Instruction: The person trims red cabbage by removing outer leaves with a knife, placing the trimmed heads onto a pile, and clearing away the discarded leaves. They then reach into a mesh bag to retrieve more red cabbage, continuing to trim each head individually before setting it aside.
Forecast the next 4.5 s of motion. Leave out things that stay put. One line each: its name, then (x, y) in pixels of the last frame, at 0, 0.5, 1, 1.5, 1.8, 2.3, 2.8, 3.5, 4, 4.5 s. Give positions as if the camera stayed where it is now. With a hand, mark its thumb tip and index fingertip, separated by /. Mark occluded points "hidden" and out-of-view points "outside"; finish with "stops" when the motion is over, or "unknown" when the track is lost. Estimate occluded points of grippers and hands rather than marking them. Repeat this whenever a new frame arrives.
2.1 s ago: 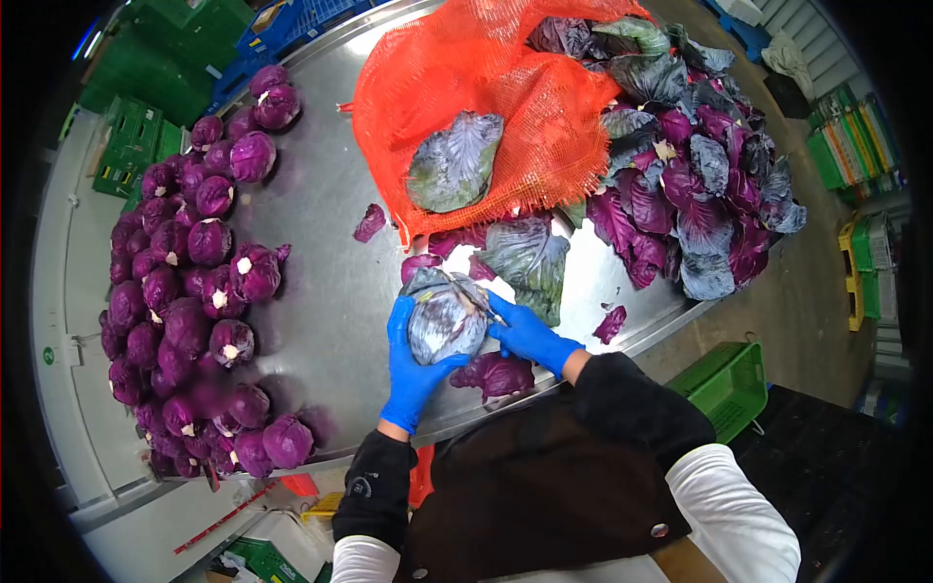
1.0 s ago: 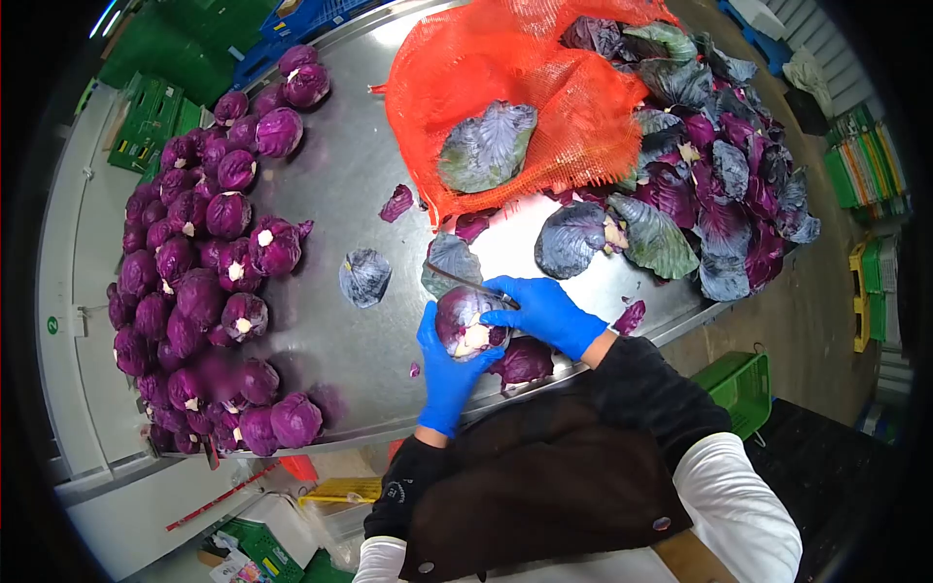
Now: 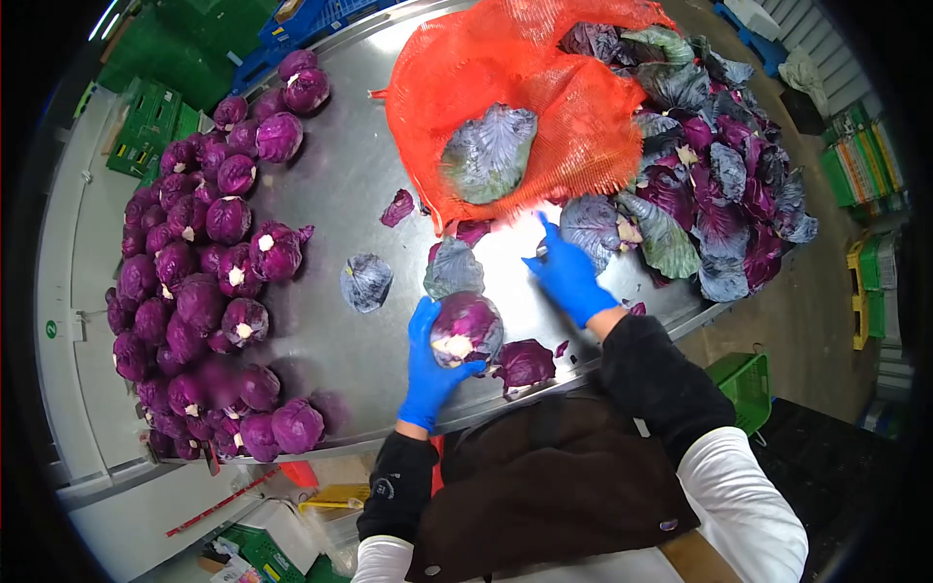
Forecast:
kitchen knife: (541, 252) (485, 291) (474, 257) (474, 255) (474, 253) (491, 211) (487, 291) (518, 261) (455, 315) (487, 301)
red cabbage head: (466, 331) (482, 302) (480, 285) (449, 310) (470, 283) (479, 291) (452, 312) (437, 343) (447, 349) (455, 343)
left hand: (481, 364)/(435, 306) (502, 330)/(442, 271) (509, 317)/(436, 268) (477, 341)/(407, 306) (500, 319)/(433, 258) (510, 325)/(447, 267) (489, 340)/(414, 298) (463, 370)/(402, 334) (472, 381)/(413, 334) (478, 375)/(411, 326)
right hand: (522, 258)/(538, 223) (499, 309)/(498, 270) (484, 271)/(484, 256) (493, 265)/(514, 230) (486, 279)/(494, 232) (496, 223)/(503, 226) (467, 310)/(486, 274) (528, 287)/(541, 258) (458, 327)/(460, 315) (471, 324)/(472, 312)

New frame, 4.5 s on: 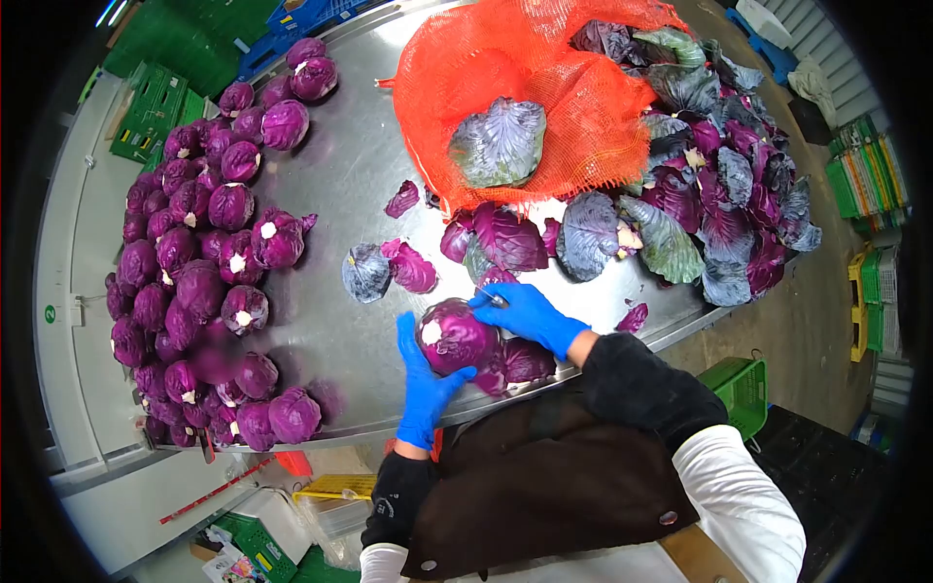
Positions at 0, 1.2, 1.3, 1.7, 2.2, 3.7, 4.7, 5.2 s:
kitchen knife: (490, 296) hidden hidden (477, 306) (484, 288) (483, 301) (469, 324) (457, 296)
red cabbage head: (456, 337) (477, 333) (479, 337) (470, 342) (470, 345) (444, 356) (434, 338) (446, 334)
left hand: (478, 370)/(412, 318) (510, 355)/(441, 319) (509, 357)/(442, 323) (504, 367)/(436, 324) (499, 368)/(441, 325) (448, 367)/(407, 338) (410, 336)/(407, 323) (432, 343)/(408, 313)
right hand: (473, 319)/(474, 306) (497, 298)/(505, 285) (490, 310)/(502, 295) (497, 329)/(502, 312) (477, 320)/(481, 319) (476, 340)/(483, 329) (466, 338)/(465, 319) (479, 315)/(482, 296)

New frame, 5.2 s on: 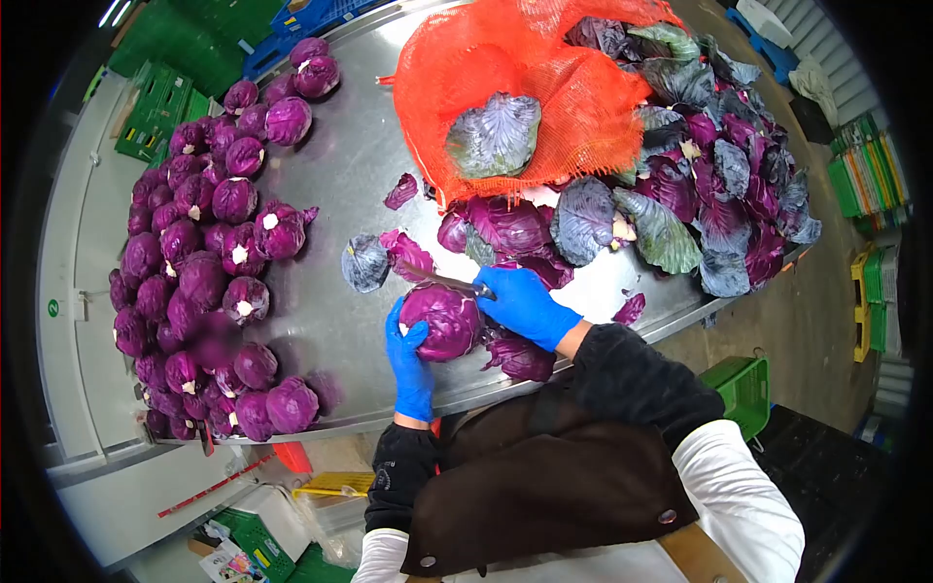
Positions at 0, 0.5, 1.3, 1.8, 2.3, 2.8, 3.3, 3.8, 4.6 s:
kitchen knife: (452, 283) (442, 287) (446, 271) (492, 255) (468, 289) (473, 303) (499, 264) (526, 222) (476, 301)
red cabbage head: (440, 321) (453, 306) (463, 320) (456, 330) (461, 328) (415, 323) (436, 348) (420, 340) (446, 350)
left hand: (426, 328)/(403, 300) (477, 335)/(429, 283) (490, 350)/(439, 291) (487, 363)/(442, 312) (487, 366)/(456, 311) (442, 342)/(380, 308) (415, 370)/(404, 315) (378, 346)/(398, 321) (386, 336)/(430, 316)
right hand: (474, 301)/(477, 283) (466, 303)/(457, 276) (456, 304)/(461, 261) (487, 286)/(500, 262) (486, 301)/(495, 288) (459, 335)/(465, 291) (461, 284)/(453, 237) (530, 278)/(531, 270) (465, 330)/(454, 300)

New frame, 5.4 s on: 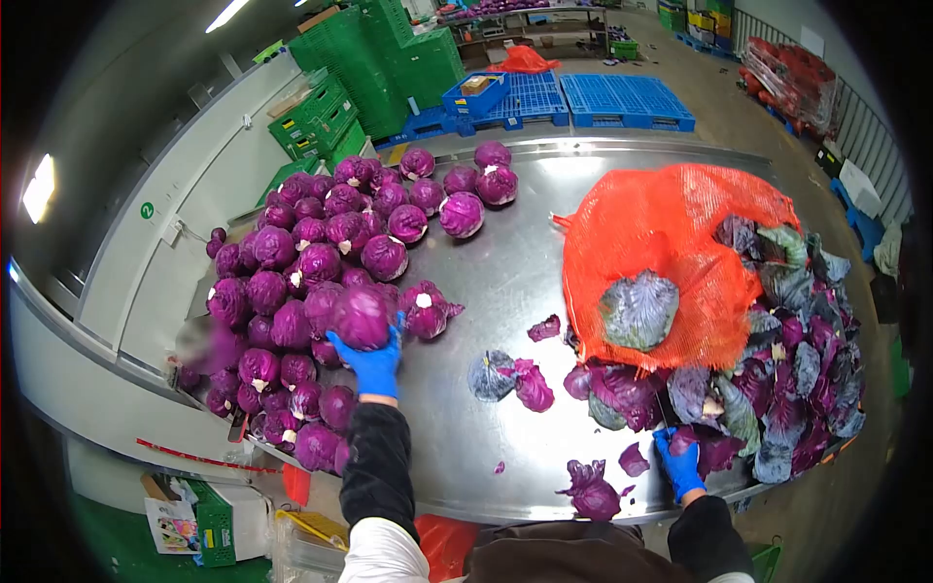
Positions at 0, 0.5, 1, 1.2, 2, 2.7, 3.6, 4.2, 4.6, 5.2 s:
kitchen knife: (663, 415) (651, 445) (750, 390) (783, 318) (753, 231) (578, 392) (576, 461) (565, 453) (571, 460) (562, 439)
red cabbage head: (741, 239) (741, 239) (741, 239) (741, 239) (731, 242) (574, 427) (536, 449) (536, 445) (536, 450) (526, 448)
blue-grey cabbage leaf with stem stub: (691, 395) (691, 395) (728, 389) (742, 381) hidden hidden hidden hidden hidden hidden
left hand: (327, 333)/(372, 311) (344, 302)/(363, 294) (647, 305)/(653, 292) (726, 278)/(727, 267) (724, 218)/(720, 218) (528, 453)/(527, 448) (546, 467)/(512, 423) (544, 459)/(511, 419) (544, 458)/(516, 420) (518, 442)/(499, 416)
right hand: (658, 438)/(660, 438) (640, 446)/(640, 441) (750, 398)/(741, 401) (770, 334)/(764, 326) (742, 230)/(743, 225) (593, 420)/(580, 377) (573, 478)/(578, 477) (563, 465)/(569, 465) (563, 477)/(571, 475) (560, 466)/(561, 463)

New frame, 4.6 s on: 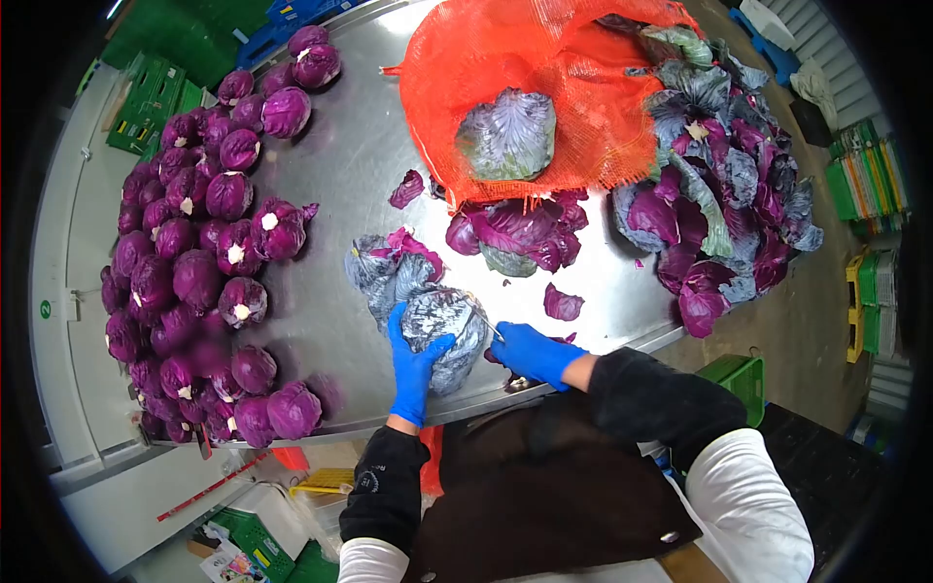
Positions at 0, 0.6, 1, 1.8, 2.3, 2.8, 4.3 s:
kitchen knife: (490, 326) (471, 306) (534, 280) (632, 238) (587, 248) (524, 264) (515, 260)
red cabbage head: (442, 331) (435, 332) (473, 327) (459, 334) (501, 307) (521, 305) (508, 326)
bunch of outer cabbage leaves with stem: hidden hidden hidden (590, 212) (620, 218) stops
left hand: (451, 339)/(406, 305) (418, 329)/(390, 307) (454, 328)/(423, 292) (460, 364)/(416, 321) (525, 332)/(458, 284) (547, 334)/(499, 281) (521, 368)/(474, 288)
right hand: (488, 349)/(498, 343) (480, 338)/(482, 332) (516, 333)/(499, 291) (626, 245)/(628, 238) (516, 308)/(523, 271) (525, 294)/(529, 270) (510, 267)/(516, 264)

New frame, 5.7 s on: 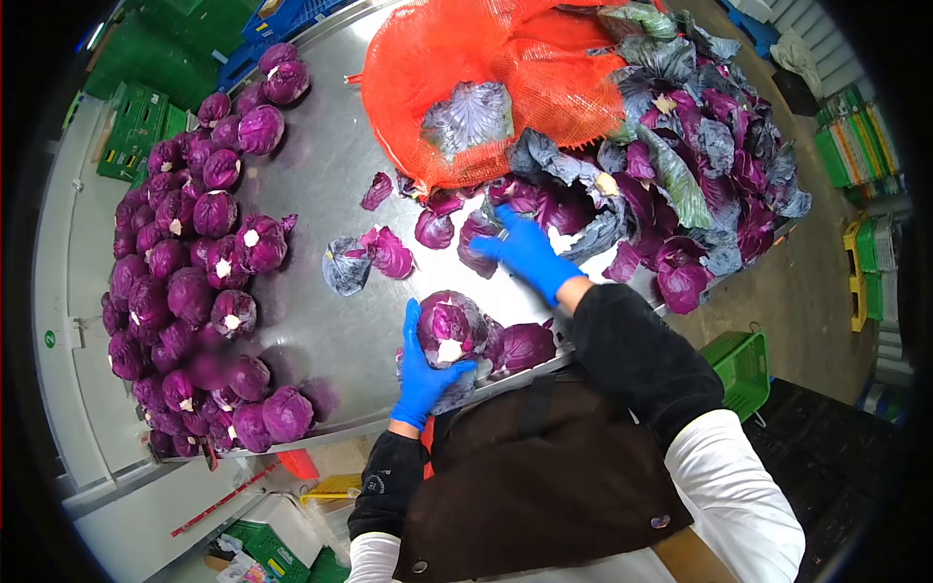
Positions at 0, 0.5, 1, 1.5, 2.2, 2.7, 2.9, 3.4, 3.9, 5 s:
kitchen knife: hidden (470, 263) (490, 243) (512, 221) (489, 280) (511, 211) (507, 246) (459, 282) (446, 343) (469, 257)
red cabbage head: (449, 328) (443, 328) (439, 320) (424, 323) (450, 320) (424, 333) (409, 330) (400, 342) (368, 363) (173, 265)
left hand: (475, 365)/(412, 308) (460, 367)/(412, 305) (459, 350)/(411, 300) (381, 338)/(407, 305) (478, 329)/(414, 302) (383, 342)/(404, 312) (380, 333)/(394, 302) (417, 342)/(422, 313) (344, 354)/(362, 326) (142, 276)/(157, 252)
right hand: (474, 244)/(487, 215) (464, 277)/(468, 279) (454, 325)/(452, 282) (540, 249)/(529, 220) (467, 304)/(477, 296) (518, 257)/(519, 263) (482, 262)/(481, 224) (443, 322)/(450, 318) (435, 356)/(435, 340) (462, 280)/(461, 281)

